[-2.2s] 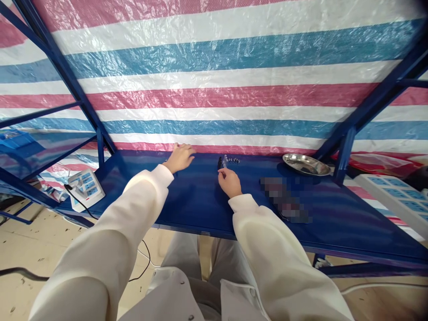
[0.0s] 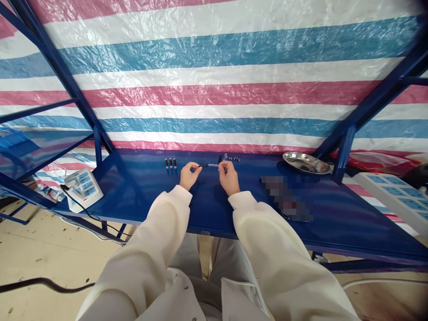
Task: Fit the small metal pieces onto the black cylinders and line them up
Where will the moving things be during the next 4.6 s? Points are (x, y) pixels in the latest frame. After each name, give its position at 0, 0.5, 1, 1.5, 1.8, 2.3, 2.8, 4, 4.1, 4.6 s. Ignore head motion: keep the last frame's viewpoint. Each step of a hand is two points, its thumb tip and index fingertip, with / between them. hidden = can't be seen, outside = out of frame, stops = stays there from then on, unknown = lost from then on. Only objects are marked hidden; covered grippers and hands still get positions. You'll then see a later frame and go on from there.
black cylinder: (203, 167) (208, 170) (208, 171) (211, 167) (186, 159) (180, 162) stops
small silvery piece: (213, 165) (215, 170) (215, 170) (197, 166) (186, 163) (180, 166) stops
left hand: (200, 168)/(199, 167) (206, 171)/(205, 170) (207, 171)/(206, 170) (210, 166)/(210, 166) (185, 154)/(186, 156) (177, 158)/(178, 159) (178, 158)/(178, 159) (214, 168)/(219, 156) (214, 167)/(219, 156) (218, 163)/(218, 163)

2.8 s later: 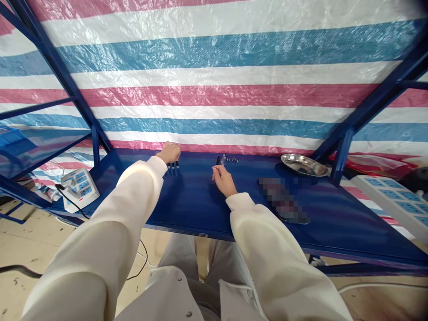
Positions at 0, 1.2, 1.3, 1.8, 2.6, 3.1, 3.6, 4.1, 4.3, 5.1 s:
black cylinder: hidden (218, 161) (218, 161) (218, 161) (195, 167) (197, 166) (200, 166) (205, 166) (206, 170) (207, 170)
small silvery piece: hidden (223, 163) (223, 163) (223, 163) (220, 164) (210, 167) (211, 166) (213, 166) (212, 170) (212, 171)
left hand: (176, 159)/(177, 160) (212, 169)/(217, 157) (212, 168)/(217, 157) (217, 164)/(216, 164) (200, 165)/(200, 165) (199, 166)/(198, 164) (199, 167)/(199, 166) (202, 167)/(201, 165) (207, 170)/(205, 169) (206, 168)/(204, 175)
right hand: (214, 169)/(211, 170) (220, 174)/(219, 167) (220, 172)/(219, 166) (221, 169)/(220, 165) (215, 171)/(214, 167) (216, 166)/(214, 166) (216, 164)/(217, 166) (218, 162)/(219, 165) (214, 165)/(215, 168) (212, 165)/(213, 172)

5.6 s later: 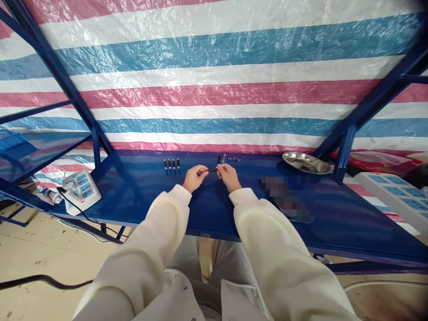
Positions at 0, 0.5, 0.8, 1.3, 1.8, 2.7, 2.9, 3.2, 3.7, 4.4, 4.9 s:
black cylinder: (207, 171) (207, 170) (201, 158) (182, 162) stops
small silvery piece: (215, 170) (214, 169) (207, 160) (182, 166) stops
black cylinder: (219, 159) (219, 159) (219, 159) (219, 159) (219, 159) (219, 159) (219, 159) (219, 159) (212, 164) (204, 171) (203, 170)
left hand: (208, 173)/(208, 170) (207, 171)/(208, 169) (199, 157)/(200, 157) (180, 158)/(181, 158) (180, 158)/(181, 159) (197, 152)/(198, 150) (211, 162)/(218, 152) (214, 169)/(221, 155) (217, 163)/(220, 158) (207, 172)/(208, 172) (206, 170)/(208, 169)
right hand: (216, 163)/(217, 169) (215, 164)/(216, 170) (215, 164)/(215, 168) (214, 165)/(215, 169) (214, 165)/(215, 169) (220, 166)/(218, 170) (222, 169)/(220, 165) (222, 169)/(221, 165) (225, 171)/(224, 164) (219, 167)/(220, 160) (219, 166)/(219, 160)

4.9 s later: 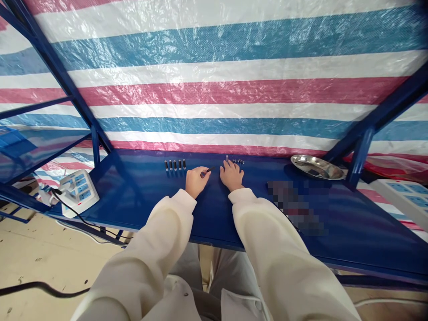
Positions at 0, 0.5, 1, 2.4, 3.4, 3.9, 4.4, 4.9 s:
black cylinder: (206, 172) (204, 170) (208, 166) (196, 163) (189, 163) (189, 163) (189, 163) hidden
small silvery piece: (227, 159) (229, 157) (220, 163) (196, 168) (189, 167) (189, 167) (189, 167) hidden
left hand: (210, 173)/(211, 171) (207, 170)/(209, 169) (205, 168)/(206, 167) (198, 158)/(196, 160) (187, 159)/(187, 160) (188, 160)/(188, 160) (189, 160)/(189, 159) (205, 158)/(207, 162)
right hand: (222, 168)/(223, 161) (229, 160)/(227, 156) (227, 159)/(225, 163) (215, 165)/(214, 167) stops

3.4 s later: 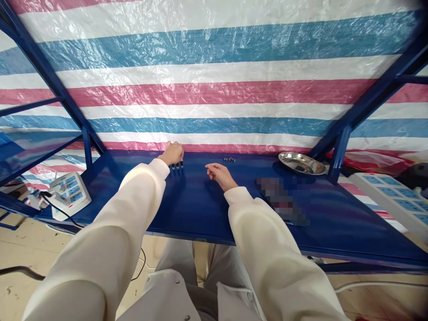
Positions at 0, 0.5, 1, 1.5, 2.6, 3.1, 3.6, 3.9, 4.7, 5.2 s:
left hand: (180, 159)/(180, 160) (181, 160)/(181, 160) (182, 160)/(182, 159) (197, 158)/(199, 161) (204, 181)/(209, 181) (205, 181)/(209, 181) (205, 181)/(208, 181) (204, 181)/(209, 181) (179, 157)/(183, 152) (181, 160)/(183, 158)
right hand: (206, 165)/(206, 167) (206, 165)/(206, 168) (206, 166)/(206, 168) (206, 166)/(207, 168) (206, 181)/(202, 175) (206, 181)/(202, 176) (206, 181)/(202, 175) (206, 181)/(202, 175) (208, 174)/(203, 171) (206, 175)/(202, 171)

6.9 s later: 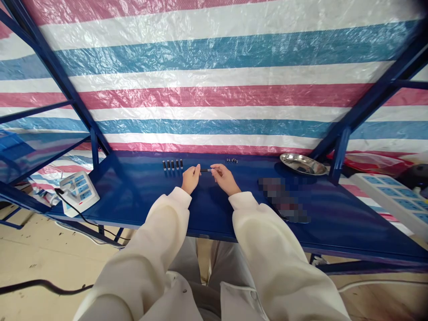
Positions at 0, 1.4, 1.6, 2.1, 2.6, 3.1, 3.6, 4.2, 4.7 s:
black cylinder: (203, 171) (217, 159) stops
small silvery piece: (209, 170) hidden hidden (220, 162) stops
left hand: (199, 165)/(201, 176) (204, 174)/(207, 176) (206, 175)/(208, 177) (206, 176)/(209, 178) (206, 175)/(208, 178) (206, 175)/(208, 179) (205, 173)/(208, 175) (180, 162)/(182, 157) (181, 163)/(181, 163)
right hand: (211, 169)/(211, 169) (216, 163)/(218, 165) (216, 162)/(217, 164) (219, 164)/(218, 164) (219, 165)/(219, 164) (220, 167)/(222, 164) (213, 168)/(211, 166) (209, 173)/(206, 171) (208, 173)/(204, 172)

